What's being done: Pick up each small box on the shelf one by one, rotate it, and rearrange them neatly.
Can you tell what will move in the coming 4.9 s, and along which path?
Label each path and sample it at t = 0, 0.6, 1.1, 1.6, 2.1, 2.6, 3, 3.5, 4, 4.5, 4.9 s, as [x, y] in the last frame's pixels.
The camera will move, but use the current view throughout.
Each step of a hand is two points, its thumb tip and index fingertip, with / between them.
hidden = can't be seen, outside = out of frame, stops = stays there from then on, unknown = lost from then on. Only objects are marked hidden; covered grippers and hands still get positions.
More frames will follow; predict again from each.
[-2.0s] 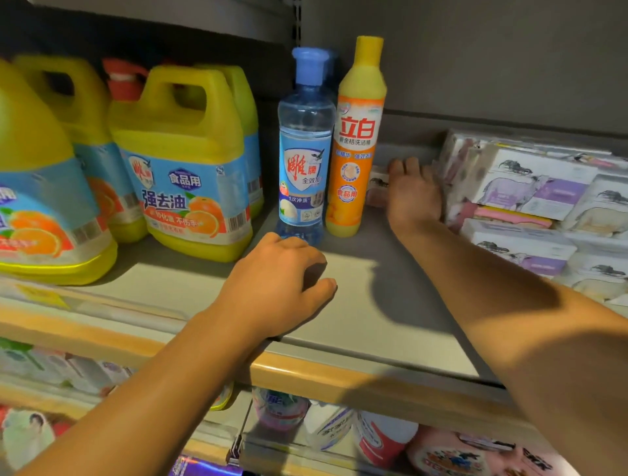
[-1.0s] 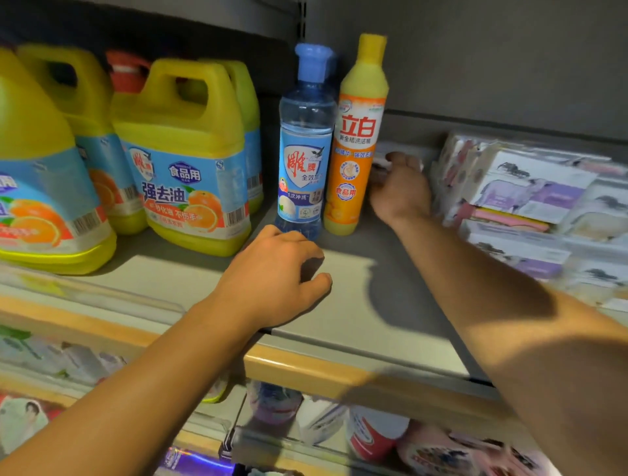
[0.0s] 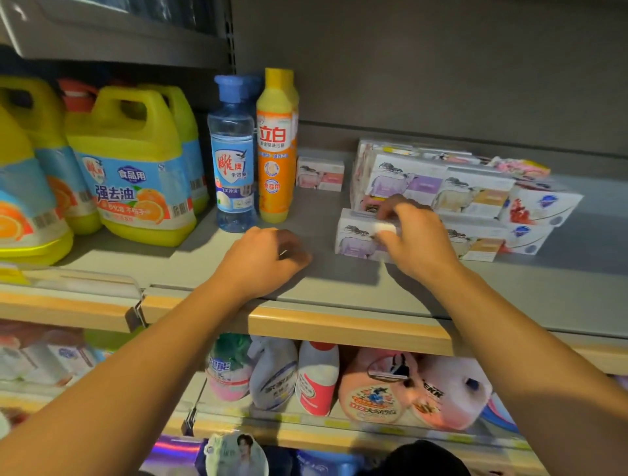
white and purple soap box: [369, 238] [311, 249] [294, 238] [305, 231] [309, 224] [307, 230] [328, 237] [322, 228] [328, 220] [330, 198] [328, 186]
white and purple soap box: [405, 180] [405, 180] [405, 180] [405, 180] [405, 180] [405, 180] [405, 180] [436, 258] [441, 255] [456, 250] [457, 256]
left hand: [307, 250]/[303, 245] [295, 232]/[296, 230] [269, 210]/[279, 224] [270, 209]/[286, 221] [286, 226]/[280, 196] [294, 239]/[287, 208] [317, 236]/[313, 207] [319, 232]/[320, 201] [324, 222]/[326, 195] [326, 195]/[336, 170] [323, 184]/[332, 162]
right hand: [375, 234]/[378, 216] [321, 228]/[321, 223] [302, 269]/[316, 213] [317, 239]/[325, 214] [322, 246]/[338, 196] [321, 246]/[329, 207] [345, 249]/[353, 216] [388, 242]/[391, 220] [436, 256]/[433, 217] [378, 232]/[384, 215] [377, 235]/[387, 227]

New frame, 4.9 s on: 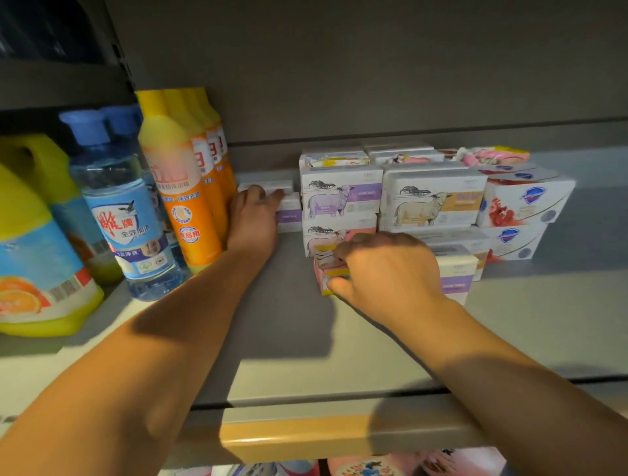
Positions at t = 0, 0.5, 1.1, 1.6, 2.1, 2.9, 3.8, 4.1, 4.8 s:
white and purple soap box: [277, 212] [275, 204] [273, 203] [262, 208] stops
white and purple soap box: [437, 277] [438, 276] [439, 277] [412, 283] [339, 319] [257, 294] [259, 301] [253, 304] [256, 305]
left hand: [268, 212]/[275, 184] [266, 210]/[266, 181] [285, 200]/[270, 185] [285, 232]/[285, 222] [307, 322]/[301, 285] [220, 315]/[226, 268] [225, 305]/[221, 263] [221, 298]/[219, 266] [227, 314]/[214, 277]
right hand: [328, 275]/[341, 259] [330, 273]/[345, 258] [329, 279]/[345, 259] [402, 239]/[407, 227] [345, 321]/[337, 283] [291, 276]/[290, 272] [298, 285]/[289, 261] [289, 312]/[287, 245] [280, 312]/[287, 263]

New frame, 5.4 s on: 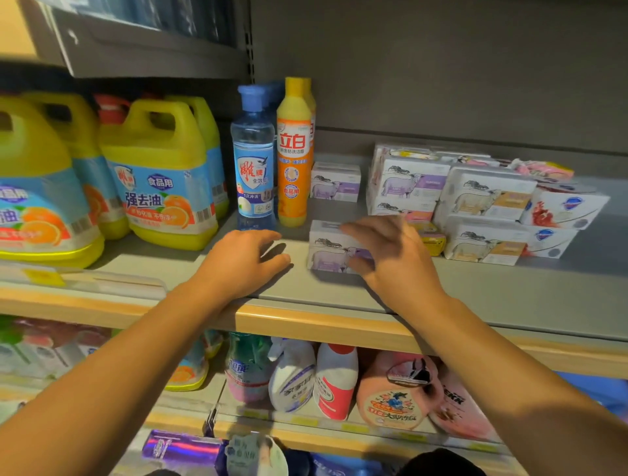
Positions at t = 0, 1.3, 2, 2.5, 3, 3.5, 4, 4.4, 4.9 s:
white and purple soap box: [343, 248] [333, 188] stops
yellow and pink soap pack: [426, 238] [426, 238] [426, 238] [384, 253] [366, 258] [366, 246] [383, 263] [516, 283] outside
left hand: [288, 255]/[280, 236] [286, 254]/[269, 256] [288, 255]/[279, 251] [336, 246]/[331, 253] [353, 262]/[340, 264] [347, 257]/[344, 231] [359, 229]/[360, 247] [451, 257]/[440, 257] [528, 309]/[508, 290]
right hand: [356, 257]/[351, 227] [341, 191]/[334, 170] [339, 204]/[336, 192] [375, 261]/[376, 240] [369, 264]/[382, 230] [369, 260]/[375, 228] [394, 242]/[391, 247] [550, 274]/[551, 264] outside

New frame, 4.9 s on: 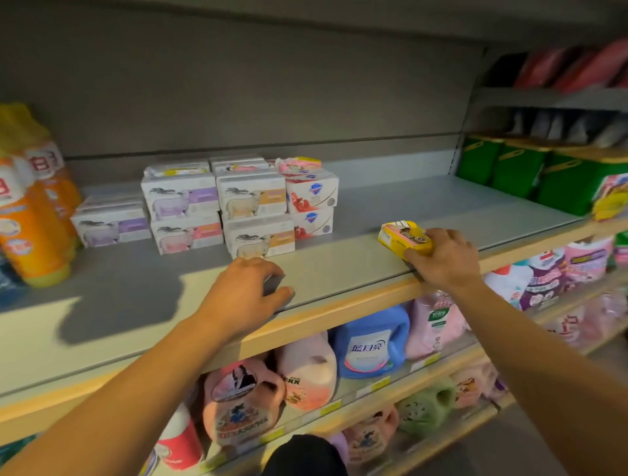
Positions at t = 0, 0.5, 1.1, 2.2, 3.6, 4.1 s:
yellow and pink soap pack: [405, 238] [405, 227] [412, 226] [412, 226] hidden hidden
white and purple soap box: [182, 197] [182, 197] [182, 197] [156, 187] [82, 262] [93, 257]
left hand: [292, 289]/[283, 276] [291, 287]/[274, 288] [149, 294]/[144, 274] [105, 288]/[106, 287] [19, 243]/[71, 267] [59, 262]/[59, 247]
right hand: [409, 251]/[424, 236] [404, 241]/[419, 223] [201, 248]/[208, 214] [157, 202]/[147, 171] [108, 242]/[109, 252] [121, 276]/[120, 225]

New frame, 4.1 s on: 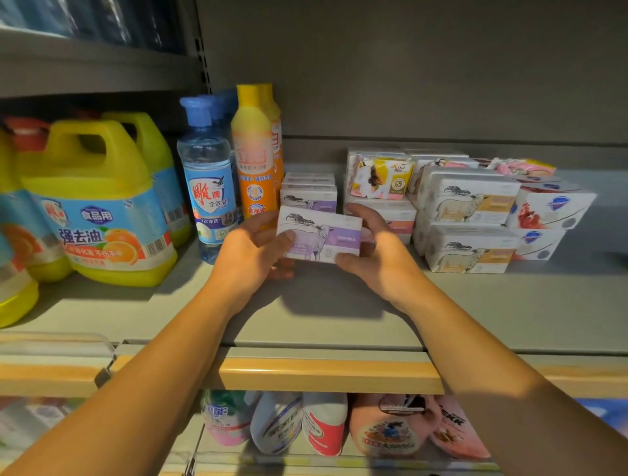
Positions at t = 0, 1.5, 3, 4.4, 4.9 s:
white and purple soap box: [320, 236] [303, 233] [294, 218] stops
white and pink soap box: [383, 218] [383, 218] [362, 235] [288, 260] [288, 261]
left hand: [293, 234]/[292, 219] [271, 280]/[263, 274] [267, 277]/[262, 269] [254, 246]/[253, 275] [246, 239]/[249, 275]
right hand: [336, 259]/[344, 208] [324, 231]/[310, 205] [362, 230]/[349, 206] [321, 237]/[314, 260] [325, 229]/[308, 256]

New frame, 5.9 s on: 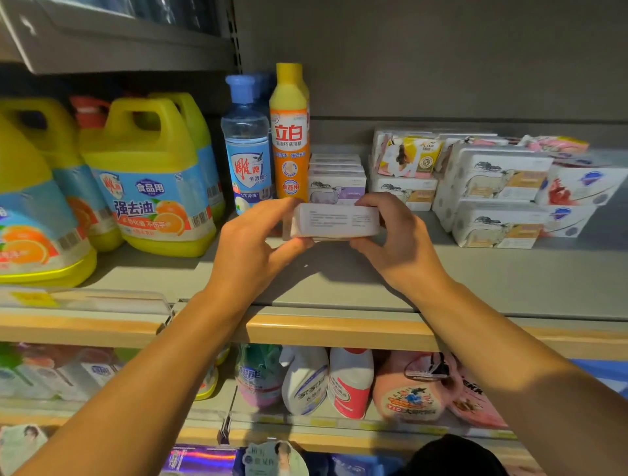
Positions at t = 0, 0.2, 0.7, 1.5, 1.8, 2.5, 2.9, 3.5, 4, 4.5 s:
white and pink soap box: [334, 221] [337, 226] [337, 236] [337, 200] [333, 197] [339, 194] stops
white and yellow soap pack: [407, 157] [407, 157] [407, 157] [407, 157] [407, 157] [398, 154] [407, 155] [318, 231] [313, 220] [467, 239]
left hand: [312, 233]/[303, 202] [316, 235]/[302, 207] [310, 236]/[308, 221] [313, 255]/[305, 243] [315, 254]/[306, 240] [315, 254]/[305, 240] [316, 251]/[304, 246] [309, 240]/[306, 215] [299, 231]/[292, 199] [409, 242]/[396, 216]
right hand: [353, 240]/[357, 205] [352, 241]/[359, 209] [355, 236]/[357, 206] [351, 205]/[345, 183] [347, 201]/[340, 180] [383, 164]/[387, 135] [414, 159]/[407, 134] [319, 234]/[312, 198] [329, 237]/[327, 201] [483, 234]/[485, 210]

